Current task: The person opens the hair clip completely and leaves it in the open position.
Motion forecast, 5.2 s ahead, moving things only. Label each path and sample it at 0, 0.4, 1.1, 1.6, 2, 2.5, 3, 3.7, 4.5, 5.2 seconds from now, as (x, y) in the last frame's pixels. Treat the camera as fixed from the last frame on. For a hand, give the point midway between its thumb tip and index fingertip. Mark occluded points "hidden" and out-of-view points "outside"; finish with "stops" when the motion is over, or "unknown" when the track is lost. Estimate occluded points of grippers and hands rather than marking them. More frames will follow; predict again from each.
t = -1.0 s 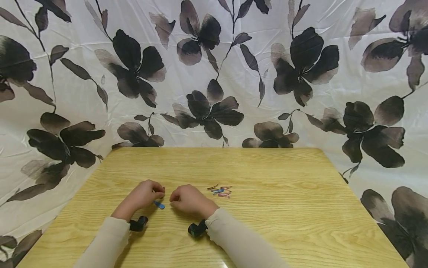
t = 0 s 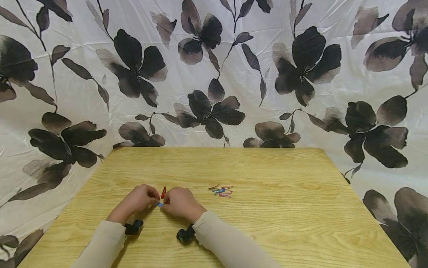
blue snap hair clip: (160, 205) (161, 206) (166, 202) (175, 195) (181, 191) (188, 188) (192, 184) (202, 182) (208, 179) (209, 180)
left hand: (154, 200) (154, 202) (159, 199) (166, 193) (172, 191) (180, 187) (184, 183) (194, 182) (200, 178) (201, 179)
right hand: (158, 207) (160, 206) (166, 201) (172, 195) (179, 190) (186, 185) (191, 181) (201, 179) (207, 177) (208, 178)

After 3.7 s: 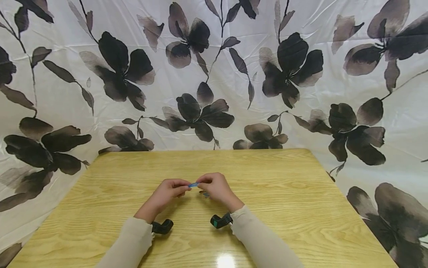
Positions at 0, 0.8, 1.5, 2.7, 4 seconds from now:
blue snap hair clip: (193, 185) (199, 182) (200, 183) (200, 185) (199, 192)
right hand: (191, 182) (197, 180) (198, 181) (198, 184) (197, 189)

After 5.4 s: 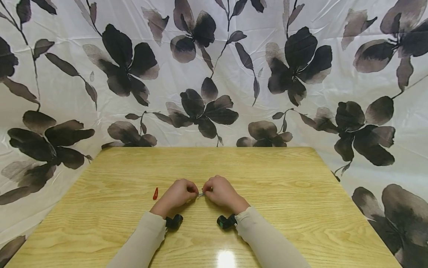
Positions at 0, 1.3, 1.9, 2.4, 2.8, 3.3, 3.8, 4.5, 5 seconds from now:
left hand: (192, 194) (192, 193) (192, 191) (185, 185) (177, 184) (168, 183) (160, 183) (154, 185) (152, 188)
right hand: (197, 191) (198, 190) (197, 190) (191, 187) (185, 186) (179, 187) (169, 188) (160, 193) (154, 196)

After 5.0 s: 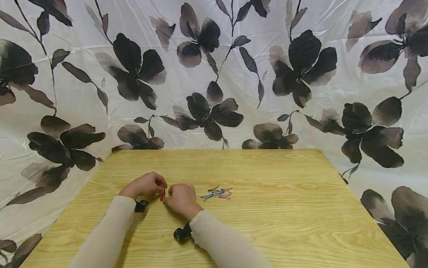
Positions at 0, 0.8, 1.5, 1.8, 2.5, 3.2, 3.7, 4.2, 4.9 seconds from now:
red snap hair clip: (163, 195) (165, 194) (166, 194) (169, 193) (174, 186) (178, 182) (183, 180) (191, 179) (203, 176)
left hand: (159, 189) (159, 190) (160, 188) (162, 186) (167, 181) (169, 181) (174, 179) (182, 178) (194, 174)
right hand: (162, 196) (160, 196) (163, 198) (166, 197) (169, 190) (175, 182) (181, 180) (189, 177) (200, 175)

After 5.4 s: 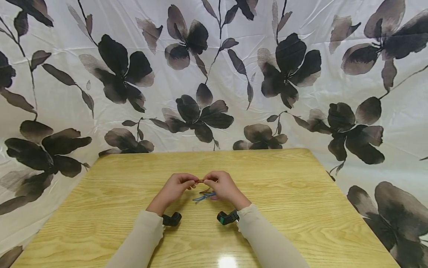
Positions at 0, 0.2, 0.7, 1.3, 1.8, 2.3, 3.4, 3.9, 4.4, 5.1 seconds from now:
red snap hair clip: (200, 181) (201, 182) (201, 185) (201, 186) (202, 186) (203, 188) (205, 194) (206, 195) stops
left hand: (191, 180) (193, 181) (193, 184) (192, 185) (193, 185) (195, 187) (198, 195) (200, 198) (200, 201) (200, 202)
right hand: (198, 180) (199, 182) (200, 184) (199, 185) (200, 185) (200, 186) (203, 193) (204, 196) stops

